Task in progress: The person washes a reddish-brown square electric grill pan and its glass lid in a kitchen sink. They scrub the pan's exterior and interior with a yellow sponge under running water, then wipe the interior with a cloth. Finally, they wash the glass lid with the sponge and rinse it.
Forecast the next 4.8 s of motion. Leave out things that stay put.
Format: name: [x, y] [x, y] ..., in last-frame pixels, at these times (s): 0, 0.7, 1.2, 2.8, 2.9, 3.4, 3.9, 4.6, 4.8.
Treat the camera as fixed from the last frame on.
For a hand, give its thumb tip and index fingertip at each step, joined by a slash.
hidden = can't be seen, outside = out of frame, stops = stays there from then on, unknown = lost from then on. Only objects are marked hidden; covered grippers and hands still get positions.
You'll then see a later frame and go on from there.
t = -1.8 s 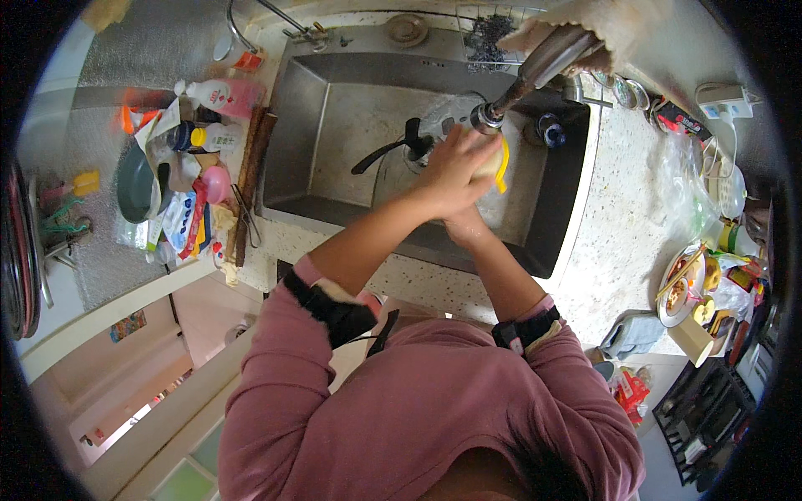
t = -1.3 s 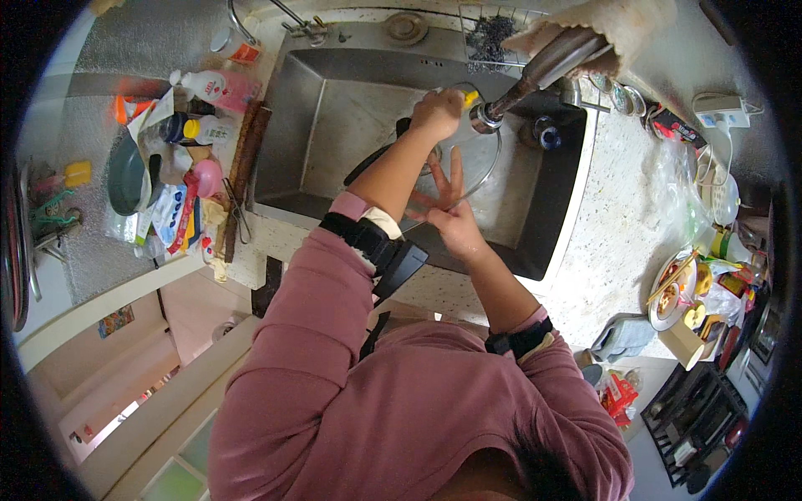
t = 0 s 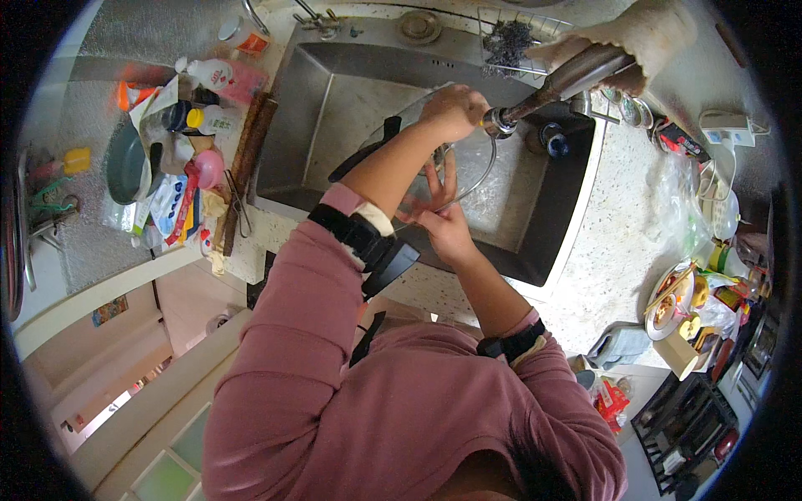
square glass lid with black handle: [432, 155] [417, 157] [418, 157] [452, 166] [457, 159] [462, 157] [444, 161] [428, 160] [431, 159]
round yellow sponge: hidden [446, 175] [420, 203] [451, 170] [417, 183] [464, 157] [493, 174] [522, 148] [497, 185]
left hand: [491, 123]/[479, 117] [428, 180]/[455, 151] [403, 215]/[439, 194] [450, 183]/[448, 156] [416, 200]/[413, 170] [470, 177]/[457, 144] [487, 185]/[487, 167] [521, 165]/[534, 145] [491, 207]/[510, 187]
right hand: [418, 217]/[447, 156] [468, 168]/[449, 159] [455, 182]/[430, 159] [434, 227]/[431, 191] [438, 230]/[439, 184] [435, 236]/[431, 200] [440, 228]/[431, 202] [416, 235]/[412, 212] [422, 229]/[425, 198]

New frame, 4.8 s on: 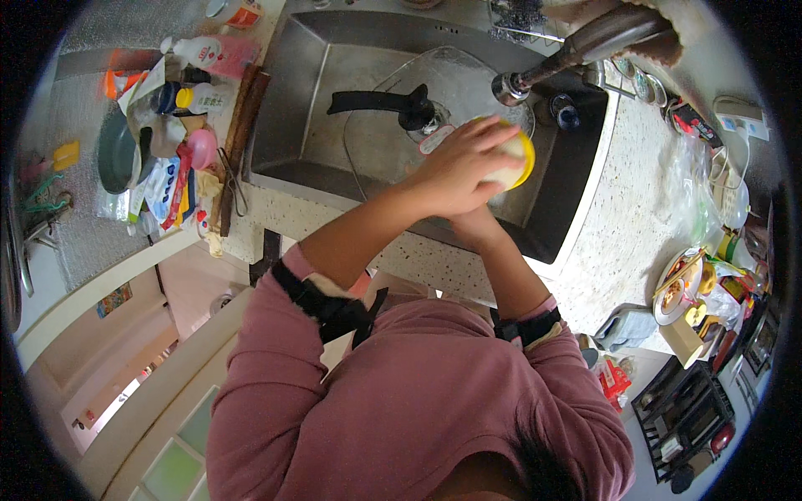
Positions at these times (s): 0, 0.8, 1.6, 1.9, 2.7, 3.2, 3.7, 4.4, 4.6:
square glass lid with black handle: [435, 128] [459, 125] [462, 118] [454, 117] stops
round yellow sponge: [506, 155] [365, 133] [417, 139] [496, 135] [498, 70] [528, 115] [481, 45] [426, 138] [384, 137]
left hand: [500, 179]/[520, 159] [356, 119]/[361, 127] [417, 140]/[418, 123] [488, 148]/[504, 126] [511, 100]/[504, 72] [521, 116]/[517, 94] [494, 48]/[491, 32] [434, 155]/[430, 129] [392, 133]/[378, 117]
right hand: [426, 202]/[429, 169] [449, 205]/[442, 150] [494, 171]/[495, 103] [479, 177]/[480, 123] [468, 185]/[484, 122] [480, 178]/[486, 132] [471, 188]/[488, 112] [510, 181]/[519, 123] [513, 182]/[522, 118]

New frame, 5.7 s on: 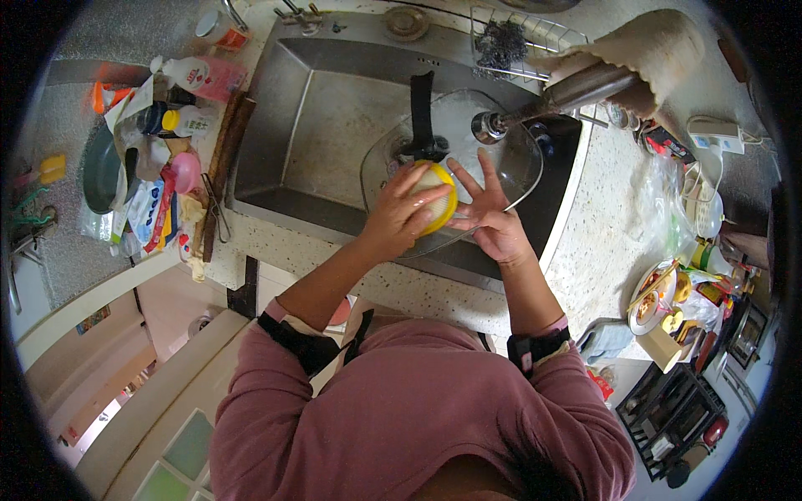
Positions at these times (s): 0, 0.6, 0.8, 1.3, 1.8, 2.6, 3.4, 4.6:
square glass lid with black handle: [451, 169] [426, 164] [422, 165] [436, 175] [444, 167] [395, 124] [427, 154] [439, 164]
round yellow sponge: [430, 198] [490, 160] [500, 159] [464, 107] [376, 180] [326, 147] [337, 155] [409, 123]
left hand: [429, 207]/[443, 187] [483, 165]/[490, 142] [490, 166]/[496, 144] [476, 129]/[471, 117] [388, 216]/[387, 170] [345, 148]/[326, 137] [341, 140]/[333, 133] [416, 145]/[429, 136]
right hand: [474, 222]/[477, 154] [439, 211]/[437, 167] [428, 215]/[427, 173] [435, 231]/[458, 161] [484, 200]/[479, 144] [413, 116]/[415, 106] [485, 210]/[479, 169] [478, 240]/[481, 184]

